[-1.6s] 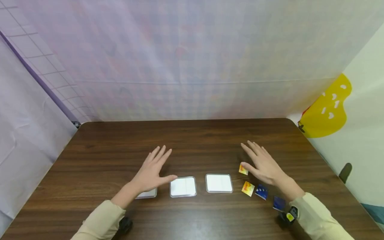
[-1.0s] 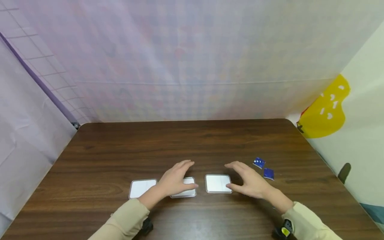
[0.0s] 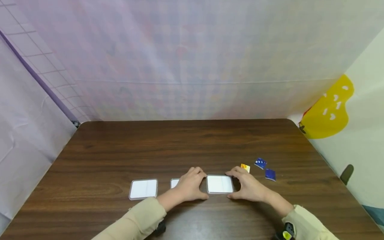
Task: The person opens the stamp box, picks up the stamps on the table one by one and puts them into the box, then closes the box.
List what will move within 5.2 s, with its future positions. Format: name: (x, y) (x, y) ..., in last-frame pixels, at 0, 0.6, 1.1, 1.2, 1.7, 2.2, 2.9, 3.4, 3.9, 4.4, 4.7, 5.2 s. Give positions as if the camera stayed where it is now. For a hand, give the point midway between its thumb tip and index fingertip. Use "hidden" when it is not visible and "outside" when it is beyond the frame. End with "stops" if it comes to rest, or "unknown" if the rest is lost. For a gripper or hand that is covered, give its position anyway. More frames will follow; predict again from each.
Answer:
clear plastic box lid: (220, 184) (219, 185) (220, 185) (221, 185) (224, 170) (220, 164) stops
clear plastic box lid: (176, 184) (176, 184) (176, 184) (176, 184) (176, 184) (176, 184) (176, 184) (176, 184) (176, 184) (176, 184) (176, 184) (185, 190)
left hand: (212, 184) (213, 184) (213, 185) (213, 185) (214, 186) (215, 185) (215, 185) (215, 185) (197, 181) (182, 185) (180, 188) (180, 188)
right hand: (230, 183) (230, 184) (231, 184) (231, 183) (234, 169) (229, 163) (228, 163) (228, 162) (222, 164) (204, 177) (199, 180) (197, 185)

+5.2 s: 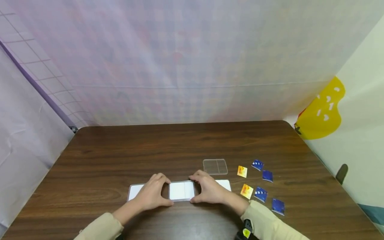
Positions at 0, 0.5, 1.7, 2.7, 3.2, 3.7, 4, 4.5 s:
clear plastic box lid: (182, 191) (182, 191) (182, 173) (182, 168) stops
left hand: (179, 191) (178, 191) (178, 191) (178, 191) (178, 191) (171, 186) (155, 186) (143, 190)
right hand: (195, 187) (195, 190) (195, 172) (194, 167) (195, 166) (190, 169) (181, 174) (162, 185)

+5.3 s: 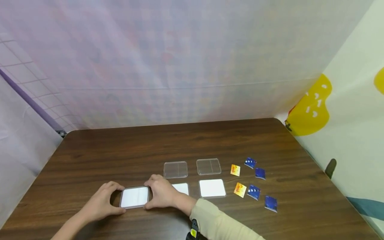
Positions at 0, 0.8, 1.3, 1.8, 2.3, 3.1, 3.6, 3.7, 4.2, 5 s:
clear plastic box lid: (134, 197) (135, 198) (135, 198) (135, 198) (136, 197) (138, 179) (139, 175) stops
right hand: (151, 193) (152, 195) (152, 195) (152, 195) (152, 193) (154, 176) (154, 172) stops

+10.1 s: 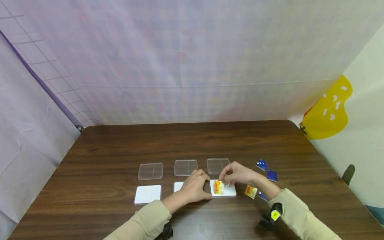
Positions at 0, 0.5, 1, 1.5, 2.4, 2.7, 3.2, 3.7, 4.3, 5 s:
right hand: (227, 180) (224, 178) (223, 178) (223, 178) (233, 172) (245, 173) (255, 186) (257, 189) (257, 189) (257, 185)

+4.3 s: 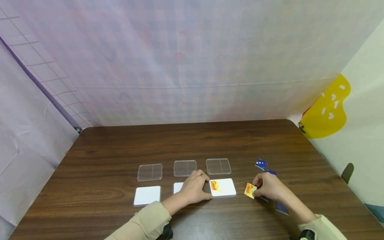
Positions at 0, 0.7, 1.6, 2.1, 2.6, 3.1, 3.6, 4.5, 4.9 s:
yellow-orange stamp: (250, 191) (250, 191) (243, 188) (236, 186) (230, 187) stops
right hand: (257, 189) (257, 185) (251, 181) (242, 179) (238, 180) (235, 178) (234, 178) (234, 178) (237, 176)

